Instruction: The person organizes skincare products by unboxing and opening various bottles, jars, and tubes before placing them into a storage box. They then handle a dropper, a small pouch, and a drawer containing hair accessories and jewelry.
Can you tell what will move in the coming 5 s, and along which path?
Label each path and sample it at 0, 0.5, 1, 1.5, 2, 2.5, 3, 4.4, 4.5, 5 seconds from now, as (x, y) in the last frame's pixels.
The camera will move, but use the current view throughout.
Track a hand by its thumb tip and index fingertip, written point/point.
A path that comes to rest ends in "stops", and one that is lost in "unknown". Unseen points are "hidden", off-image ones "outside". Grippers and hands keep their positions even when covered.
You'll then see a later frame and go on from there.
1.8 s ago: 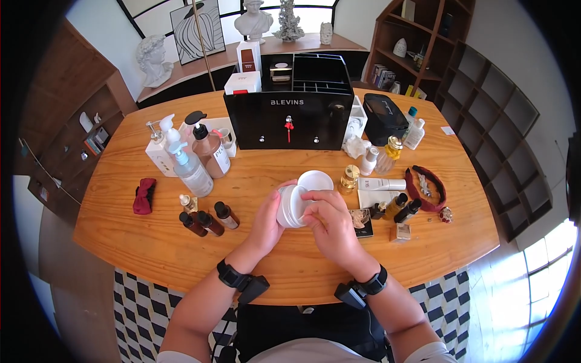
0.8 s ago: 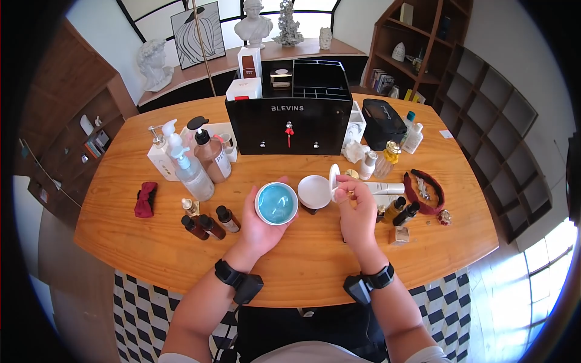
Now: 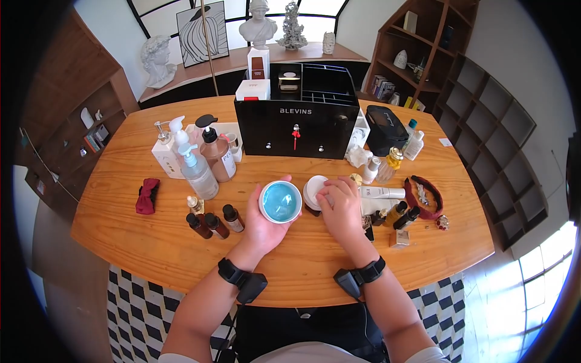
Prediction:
left hand: (259, 185)/(289, 177) (257, 184)/(288, 176) (257, 184)/(289, 179) (259, 185)/(292, 181) (260, 185)/(294, 182) (261, 185)/(294, 183) (263, 186)/(296, 184) (269, 186)/(300, 187) stops
right hand: (322, 196)/(325, 194) (322, 203)/(329, 205) (319, 208)/(322, 206) (310, 216)/(323, 219) (323, 212)/(323, 208) (318, 210)/(320, 205) (319, 213)/(322, 211) (413, 217)/(413, 212) (414, 217)/(413, 213) (413, 219)/(415, 216)

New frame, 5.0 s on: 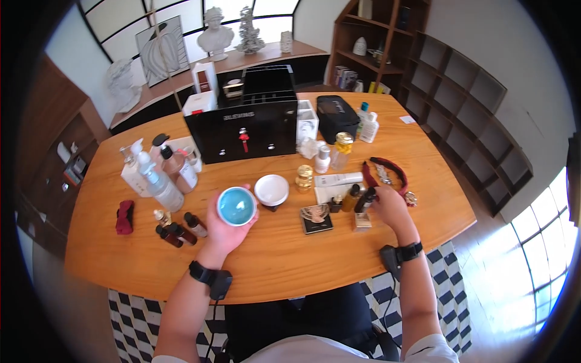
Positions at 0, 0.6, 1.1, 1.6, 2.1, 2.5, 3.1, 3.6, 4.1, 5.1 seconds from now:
white jar of blue gel: (236, 207) (237, 207) (240, 213) (242, 218) (240, 216) (241, 218) (243, 213) stops
small metal tweezers: hidden hidden (277, 186) (266, 193) (265, 194) (267, 194) (255, 215) (253, 221) (256, 215) (259, 211)
left hand: (218, 190)/(248, 187) (215, 190)/(245, 185) (218, 193)/(253, 189) (221, 195)/(258, 193) (219, 195)/(255, 191) (220, 196)/(257, 195) (220, 194)/(254, 191) (223, 195)/(256, 192) stops
right hand: (374, 201)/(376, 197) (312, 195)/(306, 192) (283, 189)/(280, 186) (272, 198)/(271, 194) (271, 201)/(273, 211) (275, 200)/(279, 211) (262, 221)/(271, 224) (261, 226)/(266, 225) (263, 224)/(270, 224) (264, 220)/(275, 221)

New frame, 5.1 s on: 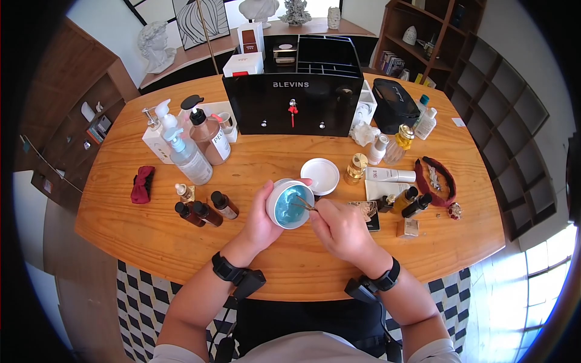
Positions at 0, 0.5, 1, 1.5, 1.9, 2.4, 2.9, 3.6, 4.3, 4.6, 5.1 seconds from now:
white jar of blue gel: (290, 204) (286, 200) (272, 194) (271, 193) (273, 191) (273, 192) (272, 186) (273, 185) (273, 192) (278, 193) (278, 195)
white inner seal disc: (320, 175) (320, 175) (320, 175) (320, 175) (320, 175) (320, 175) (320, 175) (314, 174) (273, 187) (278, 189) (278, 191)
small metal tweezers: (307, 204) (304, 206) (325, 186) (323, 186) (389, 175) (428, 220) stops
left hand: (267, 180)/(308, 182) (262, 176)/(300, 174) (244, 172)/(283, 162) (244, 171)/(282, 162) (252, 171)/(294, 173) (253, 172)/(292, 175) (249, 170)/(282, 173) (251, 171)/(282, 174) (253, 171)/(285, 171) (255, 173)/(284, 171) (255, 176)/(286, 175)
right hand: (311, 216)/(323, 219) (312, 216)/(324, 220) (329, 198)/(332, 200) (329, 195)/(333, 195) (391, 185)/(391, 194) (429, 226)/(434, 231) (343, 195)/(347, 196) (317, 178)/(322, 177) (279, 195)/(286, 193) (285, 197)/(289, 195) (284, 197)/(286, 196)

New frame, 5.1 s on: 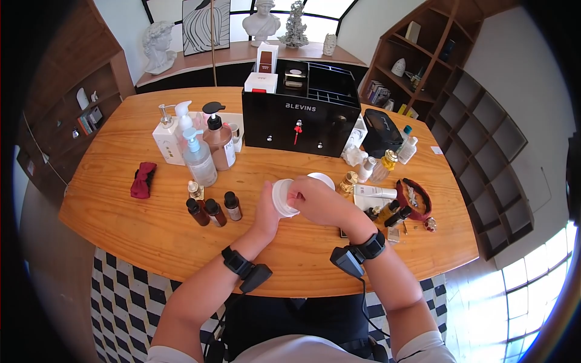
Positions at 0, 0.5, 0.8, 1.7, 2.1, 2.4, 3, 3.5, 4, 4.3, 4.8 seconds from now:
white jar of blue gel: (283, 201) (279, 195) (276, 194) (275, 196) (280, 192) (274, 190) (275, 190) (293, 200) stops
white inner seal disc: (286, 196) (285, 191) (282, 191) (280, 192) (281, 183) (273, 181) (277, 184) hidden hidden hidden hidden
white screw-on jar lid: (322, 180) (322, 180) (322, 180) (322, 180) (322, 180) (322, 180) (320, 186) (311, 200) stops
left hand: (265, 182)/(291, 183) (268, 187)/(288, 177) (270, 189)/(281, 176) (284, 196)/(281, 179) (258, 175)/(290, 177) (256, 176)/(285, 177) (254, 171)/(280, 173) (280, 179)/(302, 184) (281, 186)/(296, 186) (278, 183)/(295, 185) (283, 193)/(296, 187)
right hand: (293, 201)/(294, 200) (275, 216)/(290, 178) (270, 218)/(284, 179) (267, 217)/(285, 177) (321, 188)/(325, 192) (319, 191)/(332, 189) (310, 201)/(331, 161) (299, 225)/(314, 173) (301, 218)/(311, 193) (299, 222)/(305, 186) (299, 225)/(305, 185)

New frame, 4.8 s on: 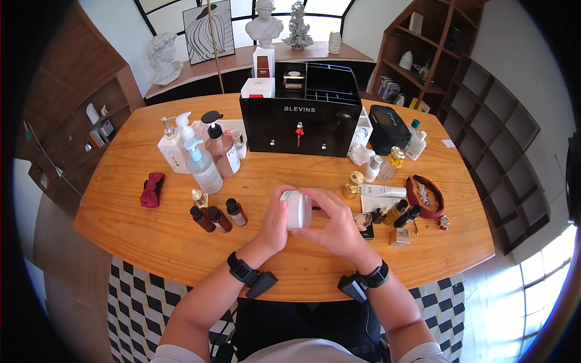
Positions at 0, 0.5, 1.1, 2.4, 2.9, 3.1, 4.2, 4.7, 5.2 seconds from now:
white jar of blue gel: (291, 210) (294, 201) (298, 130) (284, 89) (281, 88) (281, 89) (290, 92) stops
white screw-on jar lid: (304, 210) (299, 197) (303, 124) (285, 84) (282, 84) (283, 85) (290, 86) stops
left hand: (281, 198)/(296, 191) (271, 187)/(293, 181) (277, 192)/(290, 174) (280, 189)/(291, 180) (277, 189)/(290, 179) (278, 189)/(290, 179) (292, 197)/(289, 204) (190, 194)/(179, 188) (195, 212)/(196, 191)
right hand: (297, 230)/(302, 189) (293, 228)/(319, 178) (295, 147)/(309, 104) (287, 84)/(281, 84) (284, 93)/(279, 86) (286, 94)/(281, 82) (310, 177)/(329, 193) (317, 214)/(321, 216) (317, 215)/(321, 218)

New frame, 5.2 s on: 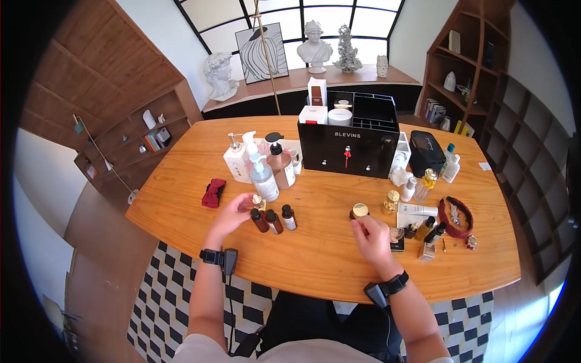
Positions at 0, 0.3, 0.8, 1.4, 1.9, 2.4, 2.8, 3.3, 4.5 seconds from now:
square gold serum bottle: (261, 205) (254, 201) (273, 220) (360, 214) (359, 230) (360, 231) (360, 230) (362, 226) (363, 223)
gold dropper cap with white bulb: (257, 199) (250, 194) (263, 193) (363, 210) (363, 209) (367, 210) (367, 211) (370, 212) (386, 205)
left hand: (253, 213)/(256, 196) (251, 208)/(250, 194) (254, 211)/(262, 190) (359, 227)/(353, 205) (358, 226)/(352, 206) (359, 228)/(353, 206) (359, 230)/(353, 206) (360, 231)/(354, 208) (360, 233)/(356, 211)
right hand: (354, 222)/(358, 226) (354, 223)/(358, 226) (356, 223)/(358, 222) (359, 215)/(366, 212) (365, 211)/(367, 200) (367, 211)/(368, 203) (370, 208)/(369, 202) (370, 208)/(369, 207) (393, 203)/(391, 198)

